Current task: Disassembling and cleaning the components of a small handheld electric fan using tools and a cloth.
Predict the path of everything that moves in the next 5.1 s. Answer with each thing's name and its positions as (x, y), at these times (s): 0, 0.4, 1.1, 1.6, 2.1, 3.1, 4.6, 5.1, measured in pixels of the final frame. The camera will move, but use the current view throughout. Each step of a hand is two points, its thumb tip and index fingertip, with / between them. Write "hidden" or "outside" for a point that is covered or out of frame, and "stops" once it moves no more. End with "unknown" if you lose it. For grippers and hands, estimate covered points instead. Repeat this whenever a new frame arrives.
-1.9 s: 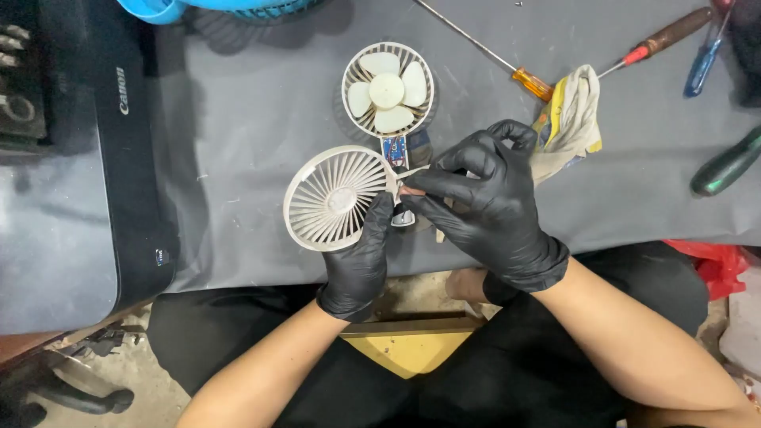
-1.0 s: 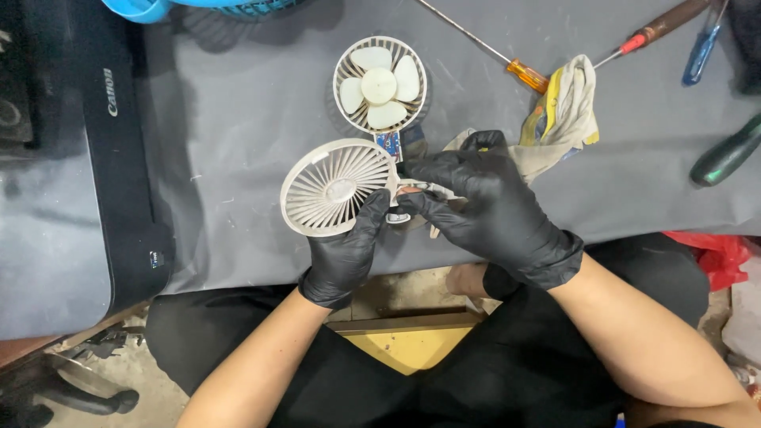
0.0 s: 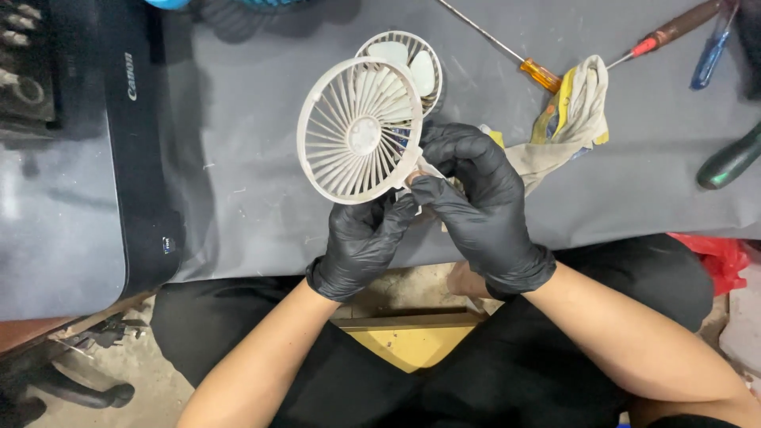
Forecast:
white fan front grille cover with handle: (372, 141) (380, 139) (409, 104) (386, 102) (381, 108) (348, 177) (351, 190) (359, 189)
left hand: (411, 201)/(404, 168) (405, 199)/(402, 168) (404, 195)/(398, 167) (409, 192)/(398, 156) (399, 191)/(390, 163) (410, 198)/(387, 157) (382, 187)/(351, 157) (405, 200)/(377, 167)
right hand: (417, 180)/(432, 155) (410, 176)/(419, 164) (416, 184)/(427, 159) (420, 171)/(430, 158) (418, 175)/(429, 150) (427, 172)/(427, 157) (410, 177)/(417, 169) (423, 193)/(420, 150)

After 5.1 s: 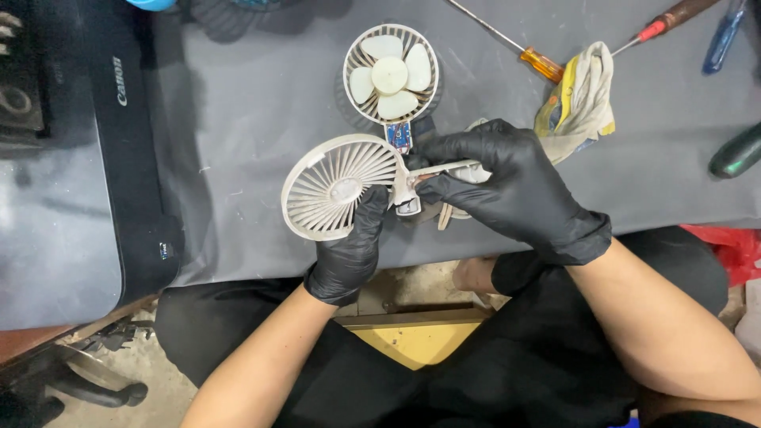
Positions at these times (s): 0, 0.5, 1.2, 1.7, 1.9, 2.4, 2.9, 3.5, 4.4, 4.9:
white fan front grille cover with handle: (354, 188) (345, 174) (330, 160) (328, 148) (322, 152) (352, 102) (334, 122) (353, 122) (426, 107) (531, 51)
white fan body with blades and circuit board: (391, 89) (391, 89) (391, 89) (391, 89) (391, 89) (391, 89) (391, 89) (391, 89) (391, 89) (389, 131)
left hand: (403, 197)/(373, 164) (410, 195)/(380, 153) (388, 183)/(336, 139) (382, 182)/(343, 137) (381, 182)/(348, 137) (368, 173)/(366, 147) (382, 163)/(386, 146) (388, 157)/(394, 148) (386, 181)/(375, 168) (410, 178)/(362, 114)
right hand: (419, 190)/(415, 146) (412, 186)/(411, 168) (404, 188)/(396, 166) (402, 198)/(391, 177) (412, 185)/(389, 185) (406, 176)/(410, 127) (405, 181)/(411, 141) (406, 174)/(411, 144) (456, 168)/(445, 147) (545, 86)/(543, 59)

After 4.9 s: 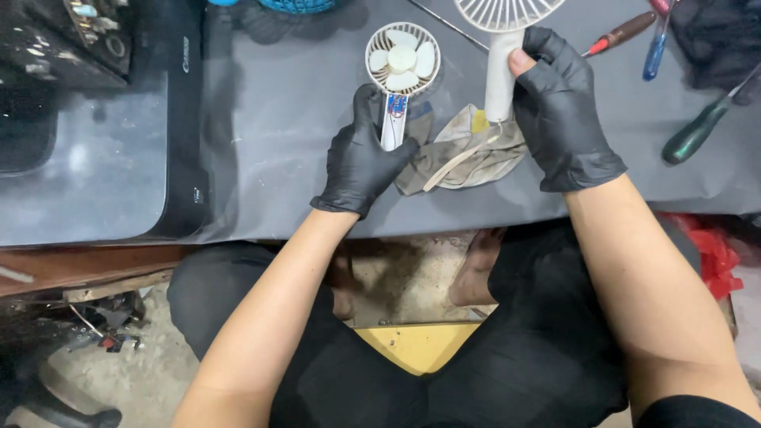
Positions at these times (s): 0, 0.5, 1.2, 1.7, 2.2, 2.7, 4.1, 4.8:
white fan front grille cover with handle: (504, 30) (476, 64) (444, 102) (443, 87) (444, 84) (439, 84) (479, 83) (479, 88)
white fan body with blades and circuit board: (400, 76) (397, 74) (399, 79) (395, 89) (398, 96) (393, 101) (441, 109) (441, 112)
left hand: (412, 141)/(374, 91) (393, 134)/(384, 111) (360, 143)/(406, 117) (385, 154)/(414, 129) (403, 135)/(413, 109) (411, 142)/(413, 116) (431, 156)/(431, 111) (426, 156)/(433, 124)
right hand: (516, 54)/(513, 37) (472, 117)/(455, 107) (435, 152)/(430, 151) (430, 142)/(420, 136) (425, 145)/(419, 135) (428, 140)/(442, 133) (426, 134)/(437, 117) (426, 142)/(430, 129)

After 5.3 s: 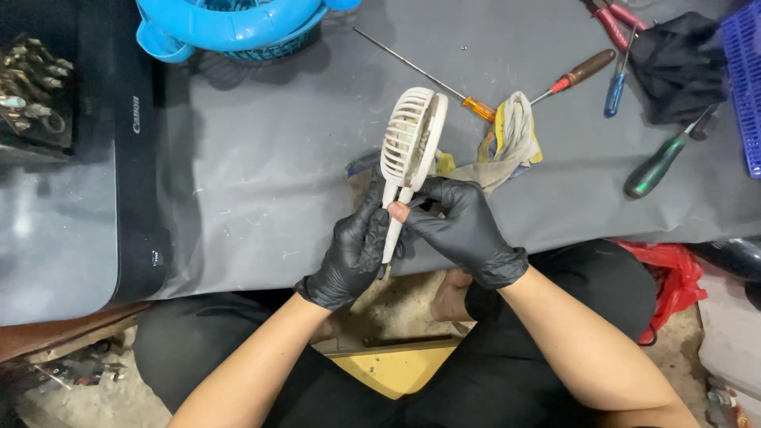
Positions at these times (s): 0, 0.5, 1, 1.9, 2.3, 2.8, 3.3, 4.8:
white fan front grille cover with handle: (426, 152) (427, 156) (414, 144) (465, 191) (454, 219) (450, 213) (429, 223) (376, 228)
white fan body with blades and circuit board: (401, 147) (403, 152) (390, 138) (443, 182) (445, 202) (441, 192) (424, 198) (361, 238)
left hand: (384, 220)/(389, 186) (389, 221)/(392, 187) (378, 209)/(382, 168) (413, 257)/(415, 202) (404, 253)/(416, 207) (400, 246)/(381, 205) (399, 260)/(380, 218) (364, 176)/(379, 148)
right hand: (380, 207)/(395, 207) (378, 204)/(396, 214) (401, 193)/(410, 188) (408, 210)/(480, 137) (457, 195)/(460, 162) (521, 130)/(472, 151) (479, 169)/(447, 162) (379, 163)/(388, 111)

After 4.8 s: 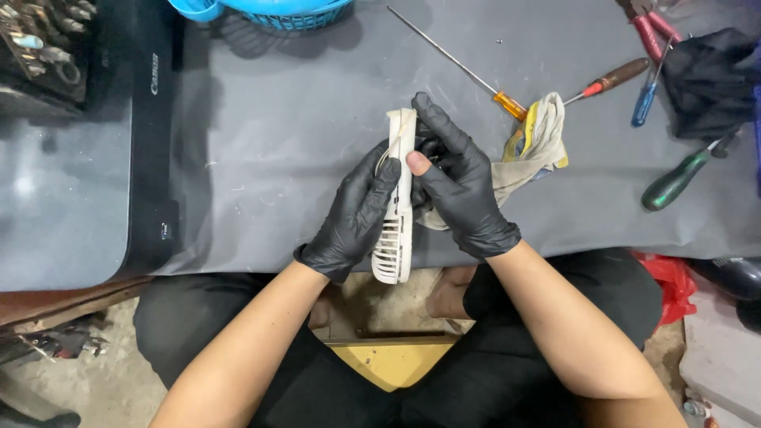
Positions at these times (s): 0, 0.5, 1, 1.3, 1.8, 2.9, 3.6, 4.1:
white fan front grille cover with handle: (405, 220) (414, 218) (415, 220) (413, 219) (418, 222) (408, 225) (406, 242) (402, 267)
white fan body with blades and circuit board: (389, 228) (397, 226) (395, 226) (392, 227) (395, 228) (391, 231) (381, 240) (381, 263)
left hand: (402, 164)/(417, 137) (415, 167)/(413, 128) (406, 166)/(408, 128) (402, 163)/(407, 127) (406, 167)/(409, 134) (403, 168)/(407, 139) (401, 183)/(418, 162) (428, 216)/(446, 213)
right hand: (413, 152)/(429, 98) (416, 142)/(430, 93) (406, 144)/(422, 95) (404, 144)/(420, 95) (403, 147)/(414, 99) (396, 155)/(417, 103) (399, 158)/(423, 111) (417, 179)/(423, 165)

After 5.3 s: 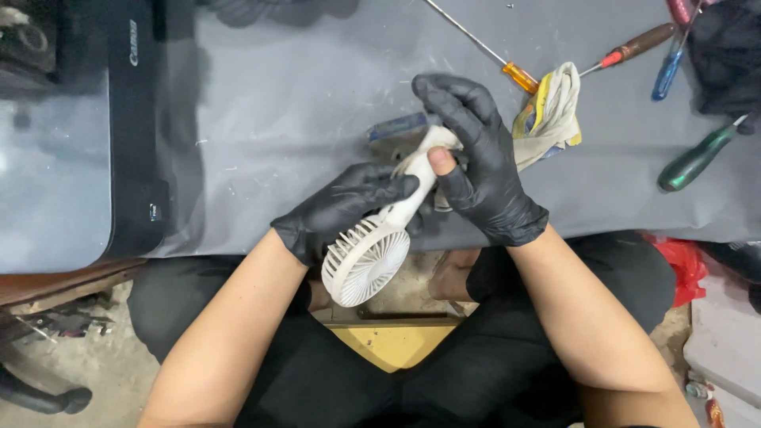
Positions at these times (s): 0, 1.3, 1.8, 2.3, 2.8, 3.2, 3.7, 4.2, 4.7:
white fan front grille cover with handle: (379, 252) (384, 172) (406, 180) (407, 181) (399, 188) (398, 189) (391, 192) (381, 175) (394, 184)
white fan body with blades and circuit board: (354, 238) (340, 190) (366, 195) (360, 196) (360, 198) (358, 197) (357, 197) (352, 184) (378, 201)
left hand: (416, 184)/(432, 189) (416, 226)/(347, 108) (433, 241)/(366, 135) (418, 238)/(354, 144) (426, 250)/(361, 142) (428, 249)/(360, 142) (424, 242)/(359, 140) (416, 226)/(360, 126) (412, 219)/(384, 154)
right hand: (428, 148)/(417, 102) (396, 236)/(401, 121) (432, 245)/(411, 132) (431, 246)/(412, 135) (429, 252)/(403, 147) (429, 254)/(398, 148) (418, 250)/(387, 148) (403, 231)/(379, 135) (377, 222)/(376, 145)

